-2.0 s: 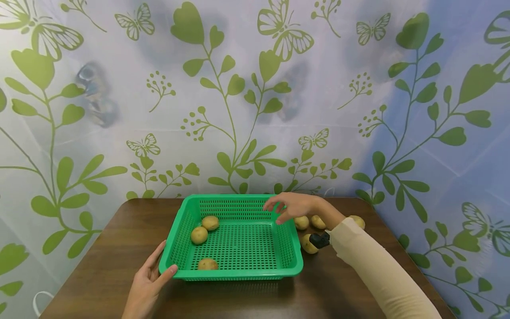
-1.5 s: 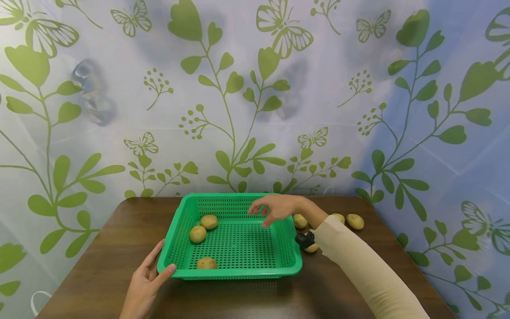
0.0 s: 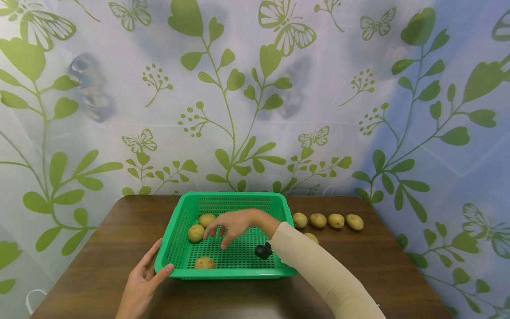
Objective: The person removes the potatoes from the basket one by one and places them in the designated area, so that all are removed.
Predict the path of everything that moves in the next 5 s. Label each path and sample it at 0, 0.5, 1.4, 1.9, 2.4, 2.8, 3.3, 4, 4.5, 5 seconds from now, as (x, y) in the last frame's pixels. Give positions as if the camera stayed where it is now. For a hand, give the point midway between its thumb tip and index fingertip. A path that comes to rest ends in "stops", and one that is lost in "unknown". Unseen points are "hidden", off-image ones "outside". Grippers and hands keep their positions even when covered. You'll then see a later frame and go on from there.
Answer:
yellow potato: (204, 263) (204, 263) (205, 263) (207, 257) (219, 243) (227, 241) (236, 235) (255, 227) (270, 219) (289, 217)
right hand: (216, 245) (206, 256) (206, 268) (209, 261) (221, 248) (228, 245) (239, 241) (257, 231) (271, 222) (289, 220)

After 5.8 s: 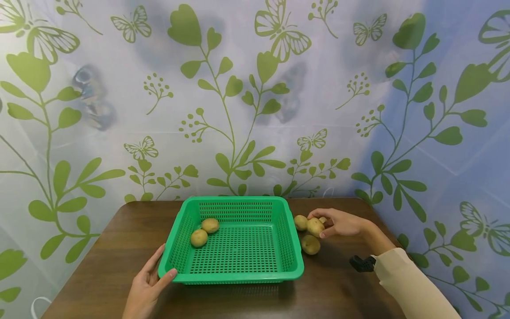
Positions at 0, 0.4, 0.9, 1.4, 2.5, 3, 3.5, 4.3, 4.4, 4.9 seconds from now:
yellow potato: (315, 227) (322, 233) (329, 243) stops
right hand: (317, 228) (325, 232) (331, 243) (329, 245) (332, 242) (328, 235) (311, 224) (291, 209) (288, 209) (269, 210)

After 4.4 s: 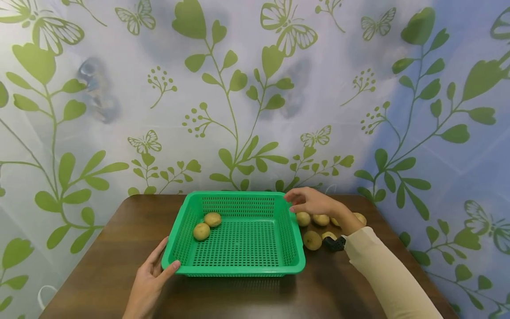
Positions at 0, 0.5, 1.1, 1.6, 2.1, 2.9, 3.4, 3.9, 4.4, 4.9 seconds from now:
right hand: (291, 205) (272, 206) (253, 206) (233, 211) (217, 215) (215, 220) (218, 230) (218, 228) (219, 225) (219, 220)

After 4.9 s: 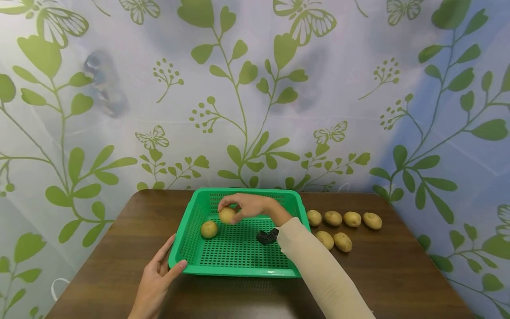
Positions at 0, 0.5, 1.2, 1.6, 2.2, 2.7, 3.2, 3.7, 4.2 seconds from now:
yellow potato: (228, 215) (234, 211) (258, 211) (271, 210) (289, 208) (309, 208) (327, 213) (345, 221) (357, 230)
right hand: (227, 220) (234, 215) (257, 216) (270, 213) (289, 210) (308, 209) (327, 213) (346, 222) (357, 230)

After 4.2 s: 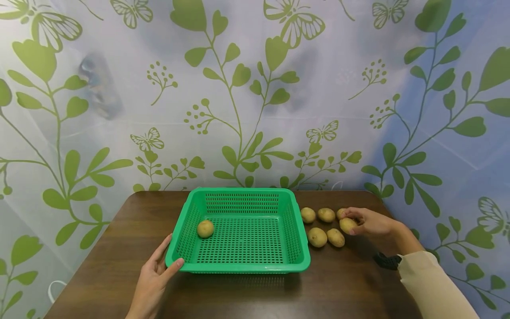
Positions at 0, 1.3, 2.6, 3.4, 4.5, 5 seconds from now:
yellow potato: (348, 226) (352, 233) stops
right hand: (349, 226) (353, 234) (342, 220) (315, 213) (301, 210) (285, 213)

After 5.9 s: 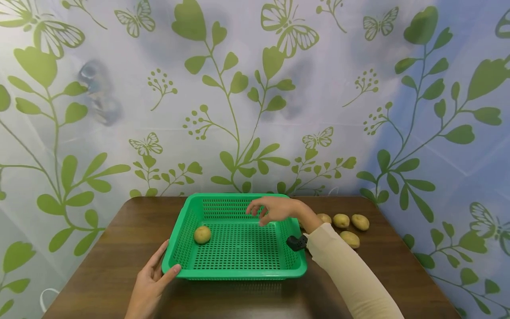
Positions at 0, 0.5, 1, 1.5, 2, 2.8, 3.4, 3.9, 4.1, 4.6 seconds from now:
yellow potato: (202, 235) (202, 235) (202, 235) (202, 235) (201, 235) (208, 237) (210, 232) (224, 225) (227, 224) (242, 218)
right hand: (255, 222) (237, 223) (220, 227) (209, 232) (202, 239) (206, 241) (208, 236) (222, 230) (225, 229) (240, 221)

